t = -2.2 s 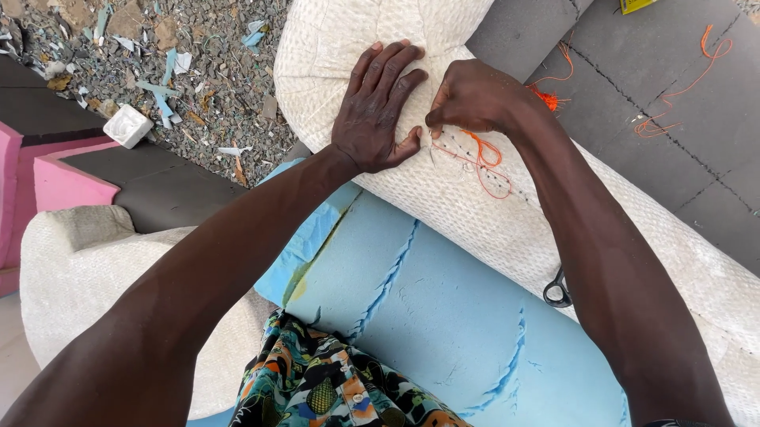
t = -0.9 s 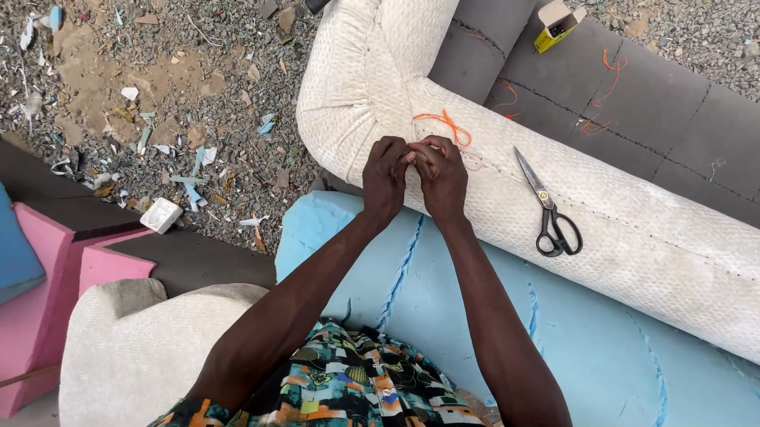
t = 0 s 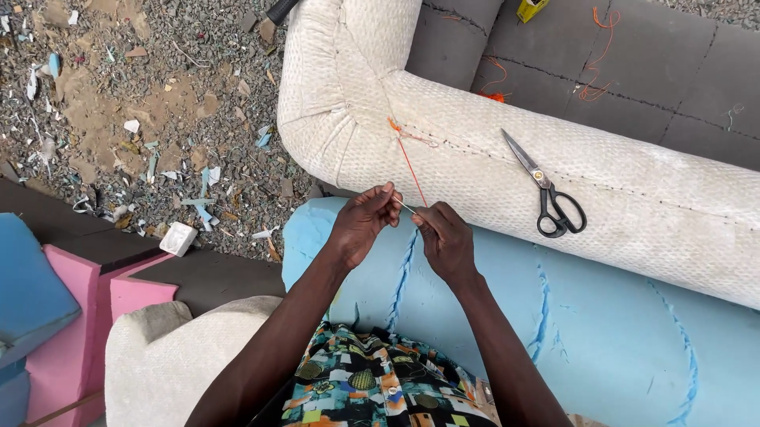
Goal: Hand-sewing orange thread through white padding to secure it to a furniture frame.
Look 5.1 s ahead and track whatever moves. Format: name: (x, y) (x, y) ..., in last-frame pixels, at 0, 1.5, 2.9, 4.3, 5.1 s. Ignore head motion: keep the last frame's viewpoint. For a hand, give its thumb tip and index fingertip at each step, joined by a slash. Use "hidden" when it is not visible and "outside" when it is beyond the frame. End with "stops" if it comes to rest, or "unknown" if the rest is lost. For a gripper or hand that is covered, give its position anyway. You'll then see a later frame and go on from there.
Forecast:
curved sewing needle: (406, 206) (448, 133) (427, 136) hidden (385, 146)
orange sewing thread: (406, 152) (432, 151) (418, 150) (474, 138) (473, 137)
left hand: (387, 186)/(400, 197) (406, 126)/(402, 78) (402, 117)/(399, 74) (386, 93)/(399, 78) (370, 91)/(390, 80)
right hand: (416, 216)/(411, 214) (447, 128)/(439, 128) (434, 131)/(427, 151) (407, 140)/(428, 154) (403, 133)/(422, 160)

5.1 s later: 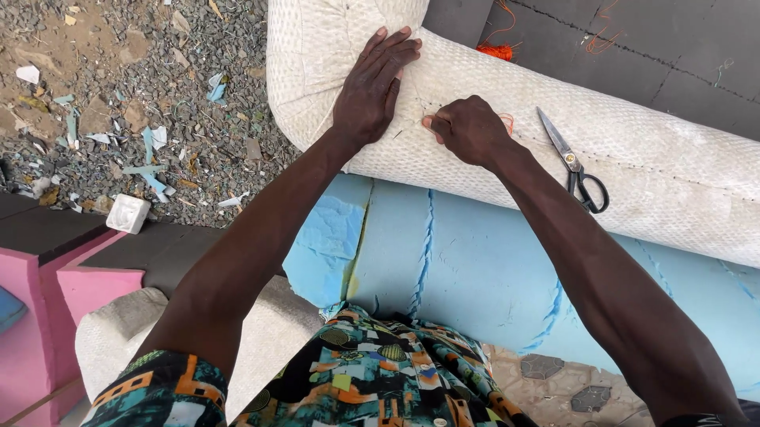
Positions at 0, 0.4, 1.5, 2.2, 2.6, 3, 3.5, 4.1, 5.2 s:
curved sewing needle: (401, 132) (401, 132) hidden hidden hidden hidden hidden (405, 217) (434, 287)
orange sewing thread: (507, 123) (503, 130) (500, 134) (486, 131) (486, 124) (476, 136) (475, 143) (392, 182) (376, 252)
left hand: (397, 74)/(419, 57) (383, 79)/(402, 63) (358, 157)/(366, 127) (387, 153)/(393, 124) (400, 138)/(402, 138) (400, 143)/(392, 148) (392, 134)/(379, 141) (392, 164)/(398, 160) (376, 201)/(338, 185)
right hand: (424, 117)/(445, 147) (441, 123)/(444, 143) (441, 117)/(436, 136) (440, 112)/(434, 122) (431, 118)/(441, 106) (392, 136)/(391, 130) (377, 151)/(376, 142) (403, 235)/(387, 218) (427, 321)/(409, 294)

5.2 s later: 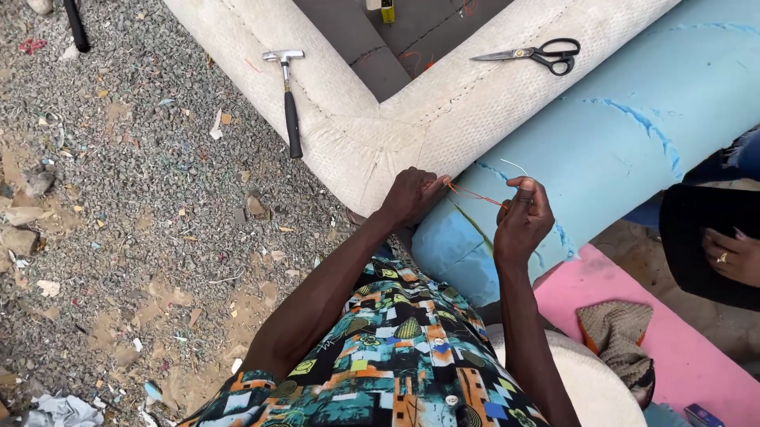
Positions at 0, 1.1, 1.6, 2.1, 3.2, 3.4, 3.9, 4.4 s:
curved sewing needle: (513, 165) (485, 138) (434, 134) (426, 135) (424, 136) (424, 136) (425, 142) hidden
orange sewing thread: (473, 193) (438, 173) (421, 165) (417, 162) (418, 163) (415, 161) (421, 163) hidden
left hand: (446, 179)/(422, 195) (408, 176)/(386, 185) (413, 178)/(393, 186) (418, 179)/(401, 188) (420, 179)/(406, 191) (421, 176)/(408, 192) (428, 188)/(414, 200) (429, 195)/(413, 208)
right hand: (532, 182)/(508, 184) (495, 154)/(489, 142) (445, 139)/(438, 135) (437, 138)/(429, 137) (435, 141)/(430, 135) (434, 142)/(430, 136) (440, 143)/(429, 142) (432, 136)/(420, 144)

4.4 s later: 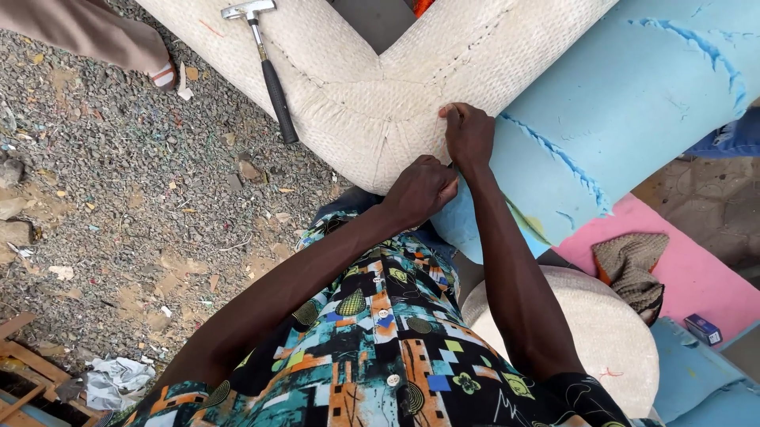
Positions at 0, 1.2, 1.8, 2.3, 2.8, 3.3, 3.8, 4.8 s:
curved sewing needle: hidden hidden hidden (422, 100) (421, 94) (398, 100) (432, 91) (499, 74)
orange sewing thread: hidden hidden hidden (455, 130) (444, 141) (439, 135) (451, 122) (453, 130)
left hand: (459, 180)/(442, 195) (445, 179)/(431, 189) (450, 176)/(442, 155) (433, 57)/(418, 89) (387, 77)/(381, 93) (405, 89)/(395, 109) (420, 101)/(436, 94) (419, 126)/(401, 142)
right hand: (456, 102)/(440, 110) (456, 112)/(448, 132) (446, 106)/(444, 122) (483, 104)/(485, 110) (470, 110)/(467, 106) (463, 113)/(458, 104) (488, 106)/(469, 118) (511, 84)/(499, 98)

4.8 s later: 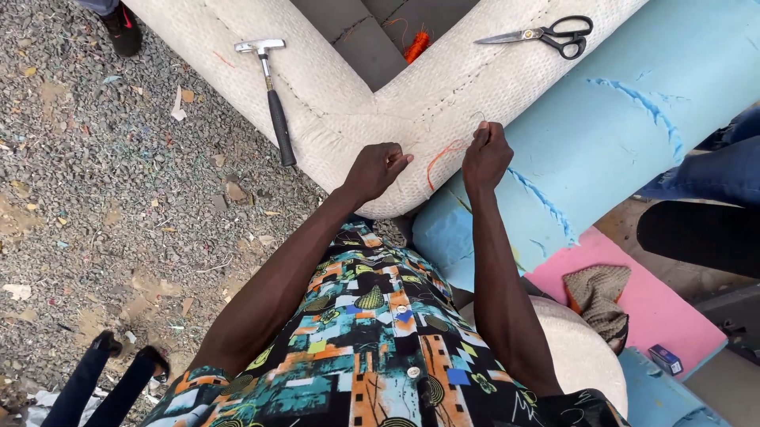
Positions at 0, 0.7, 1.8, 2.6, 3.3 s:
black-handled scissors: (539, 34) (539, 34) (546, 119) (450, 207) (452, 225)
orange sewing thread: (438, 161) (434, 167) (466, 149) (462, 145) (481, 156)
left hand: (408, 155)/(391, 169) (405, 154)/(390, 166) (404, 152)/(397, 159) (403, 146)/(396, 155) (405, 157)/(404, 139)
right hand: (489, 123)/(479, 135) (472, 122)/(466, 133) (510, 157)/(515, 138) (457, 188)/(426, 209) (452, 213)/(428, 233)

